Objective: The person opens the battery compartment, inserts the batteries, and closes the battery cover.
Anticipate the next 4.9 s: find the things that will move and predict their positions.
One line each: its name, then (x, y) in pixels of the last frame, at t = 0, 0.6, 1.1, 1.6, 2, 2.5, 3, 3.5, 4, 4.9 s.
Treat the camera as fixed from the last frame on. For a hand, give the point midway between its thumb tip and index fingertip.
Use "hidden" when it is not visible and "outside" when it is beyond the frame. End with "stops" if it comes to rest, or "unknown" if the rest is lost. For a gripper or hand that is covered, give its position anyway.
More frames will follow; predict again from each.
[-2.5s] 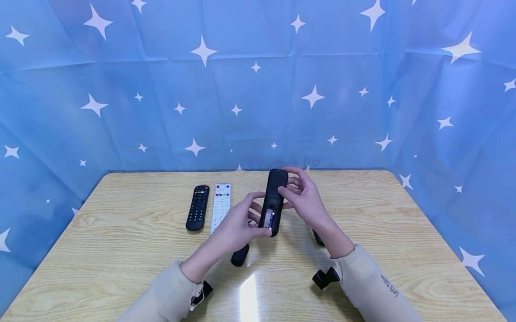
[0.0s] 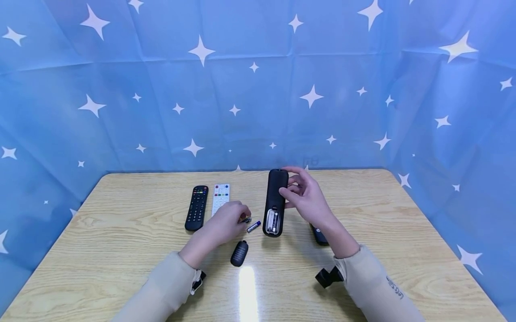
blue battery: (246, 220) (246, 223) (249, 225) (248, 221) (247, 219) (249, 217) (251, 214) (259, 213) (264, 214) (266, 220)
left hand: (255, 221) (253, 226) (255, 228) (259, 223) (258, 220) (257, 219) (261, 216) (267, 215) (272, 216) (274, 217)

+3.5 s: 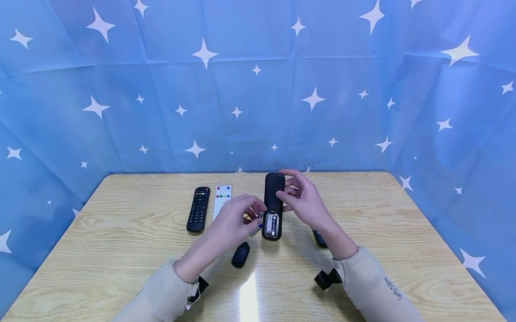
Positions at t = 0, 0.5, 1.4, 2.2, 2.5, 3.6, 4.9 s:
blue battery: (260, 215) (266, 215) (268, 221) (268, 223) (267, 224) (266, 225) (264, 229)

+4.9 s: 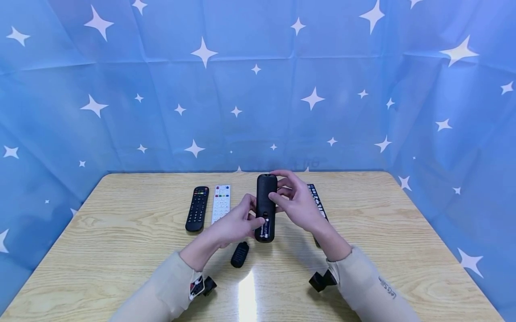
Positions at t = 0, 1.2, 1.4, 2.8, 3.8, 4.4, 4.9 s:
black battery cover: (239, 255) (239, 255) (239, 255) (241, 255) (243, 258) (248, 257) (257, 243)
left hand: (270, 213) (270, 217) (269, 217) (250, 250) (251, 255) (259, 251) (266, 238)

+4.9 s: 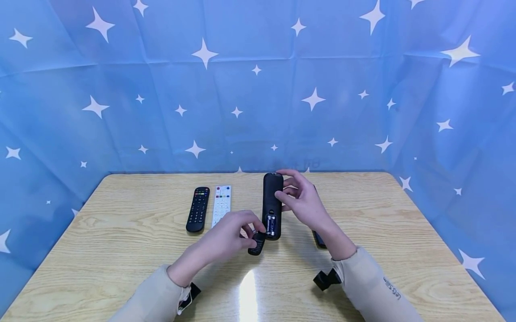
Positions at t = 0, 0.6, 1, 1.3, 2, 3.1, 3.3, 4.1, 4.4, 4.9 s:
black battery cover: (257, 243) (262, 228) (266, 227) (269, 226) (269, 227) (267, 227) stops
left hand: (267, 239) (270, 225) (273, 225) (276, 226) (276, 226) (274, 219) (274, 218) (269, 211) stops

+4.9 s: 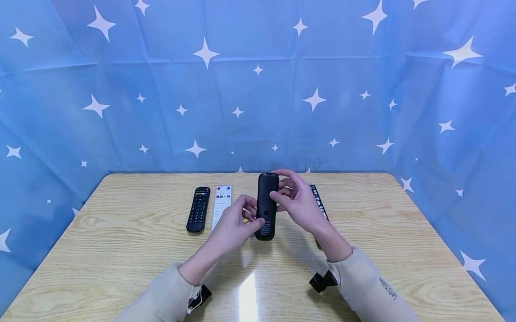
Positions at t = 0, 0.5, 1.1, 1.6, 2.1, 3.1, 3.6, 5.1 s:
black remote with rounded ends: (267, 207) (266, 206) (266, 205) (267, 204) (271, 206) (278, 214) (285, 222) (291, 225)
left hand: (267, 214) (267, 211) (271, 212) (272, 211) (273, 213) (271, 219) (266, 222) (237, 209)
right hand: (278, 183) (279, 181) (279, 182) (276, 184) (274, 187) (281, 193) (286, 202) (293, 207)

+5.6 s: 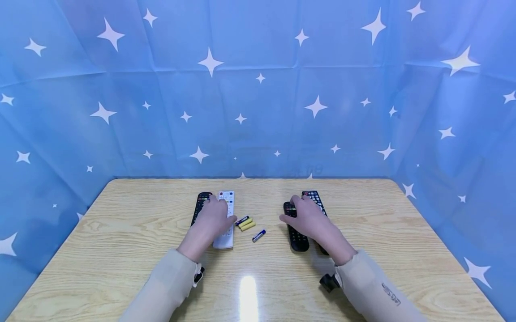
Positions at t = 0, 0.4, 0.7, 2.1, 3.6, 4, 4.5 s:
white remote: (225, 219) (225, 219) (225, 219) (236, 213) (247, 205) (246, 203) (246, 200)
left hand: (235, 215) (236, 216) (238, 215) (245, 200) (248, 186) (247, 183) (246, 183)
right hand: (292, 209) (284, 213) (280, 215) (275, 223) (256, 219) stops

